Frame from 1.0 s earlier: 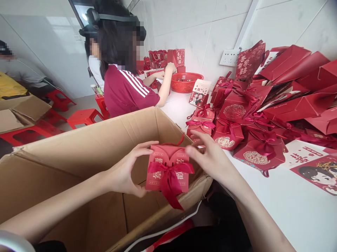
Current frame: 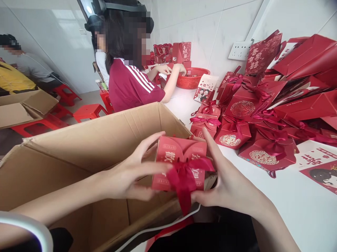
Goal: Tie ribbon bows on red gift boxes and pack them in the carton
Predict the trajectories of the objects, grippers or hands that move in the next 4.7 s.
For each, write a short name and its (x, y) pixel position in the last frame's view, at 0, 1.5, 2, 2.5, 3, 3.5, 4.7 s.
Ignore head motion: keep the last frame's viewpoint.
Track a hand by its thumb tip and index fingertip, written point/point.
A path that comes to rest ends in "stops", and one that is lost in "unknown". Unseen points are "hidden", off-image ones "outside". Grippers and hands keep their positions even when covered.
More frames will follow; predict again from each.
light red gift box with bow and gold characters: (180, 167) (154, 149) (161, 143) hidden hidden hidden hidden
left hand: (160, 182)/(167, 145) (157, 154)/(151, 144) unknown

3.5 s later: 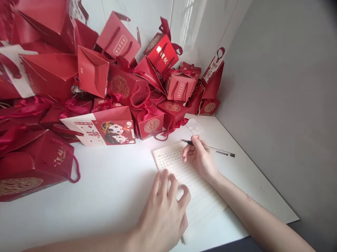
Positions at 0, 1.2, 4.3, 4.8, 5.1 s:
dark red gift box with ribbon and round gold emblem: (33, 164) (33, 164) (120, 156) (149, 140) (154, 146)
black and clear pen: (208, 148) (210, 153) (193, 176) stops
lined notepad: (189, 185) (183, 196) stops
left hand: (186, 207)/(183, 187) (181, 225)/(184, 207) unknown
right hand: (191, 134)/(191, 142) (167, 161)/(176, 168) (150, 158)/(123, 115) (185, 122)/(168, 131) (175, 134)/(172, 141)

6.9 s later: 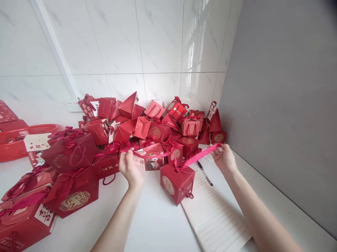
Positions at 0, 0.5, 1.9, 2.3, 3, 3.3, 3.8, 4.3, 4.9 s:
dark red gift box with ribbon and round gold emblem: (177, 181) (175, 188) (165, 234) (160, 240) (161, 243) outside (161, 246) stops
left hand: (132, 150)/(135, 154) (167, 112)/(168, 115) (149, 230)/(142, 246) (141, 227)/(132, 231) (141, 234)/(130, 240) (142, 229)/(139, 225) (141, 221)/(142, 228) (140, 221)/(143, 226) (155, 203)/(156, 211)
right hand: (217, 141)/(220, 146) (173, 105)/(177, 114) (173, 212)/(186, 207) (177, 216)/(185, 211) (184, 220)/(189, 221) (163, 225)/(162, 222) (158, 211)/(151, 213) (157, 211)/(155, 205) (158, 219)/(164, 203)

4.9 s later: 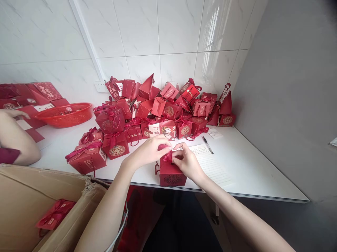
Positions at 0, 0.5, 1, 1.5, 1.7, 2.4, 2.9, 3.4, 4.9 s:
left hand: (170, 147)/(171, 153) (166, 155)/(167, 156) (172, 157)/(174, 159) (170, 151)/(172, 162) (170, 150)/(171, 161) (163, 152)/(163, 162) (164, 159)/(164, 163) (163, 161)/(164, 167) (161, 161)/(161, 169)
right hand: (171, 159)/(175, 151) (169, 155)/(176, 154) (174, 155)/(176, 154) (177, 154)/(177, 154) (174, 160)/(174, 160) (188, 161)/(184, 164) (180, 159)/(188, 170) (179, 162)/(183, 169) (190, 158)/(194, 161)

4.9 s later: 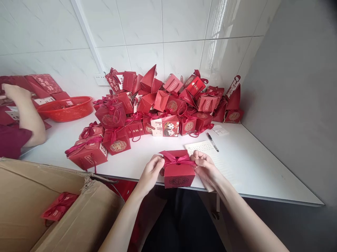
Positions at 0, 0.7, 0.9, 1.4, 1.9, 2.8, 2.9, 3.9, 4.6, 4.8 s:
left hand: (164, 158)/(163, 167) (175, 161)/(176, 164) (175, 161)/(176, 165) (175, 161)/(176, 165) (175, 161)/(181, 157) stops
right hand: (195, 156)/(198, 159) (165, 149)/(166, 152) (165, 147)/(167, 150) (183, 143)/(188, 155) (181, 145)/(183, 145) (185, 164)/(190, 168) (184, 164)/(190, 171) (191, 162)/(187, 161) (187, 162)/(186, 157) (188, 164)/(185, 159)

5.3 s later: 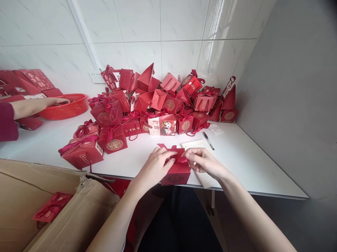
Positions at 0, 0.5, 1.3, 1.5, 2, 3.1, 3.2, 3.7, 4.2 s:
dark red gift box with ribbon and round gold emblem: (176, 167) (175, 167) (176, 167) (177, 168) (177, 168) (169, 170) (170, 171) (171, 168) (173, 168)
left hand: (173, 158)/(178, 153) (173, 158)/(178, 154) (166, 159)/(159, 170) (165, 159)/(159, 170) (165, 161)/(160, 170) (164, 166)/(166, 157) (165, 167)/(168, 157) (170, 164)/(169, 164) (168, 164)/(170, 164)
right hand: (183, 155)/(185, 162) (182, 150)/(186, 157) (185, 155)/(195, 165) (187, 156)/(197, 167) (191, 157)/(197, 169) (163, 194)/(161, 208) (157, 193)/(157, 210) (167, 193)/(173, 213) (169, 193)/(176, 211)

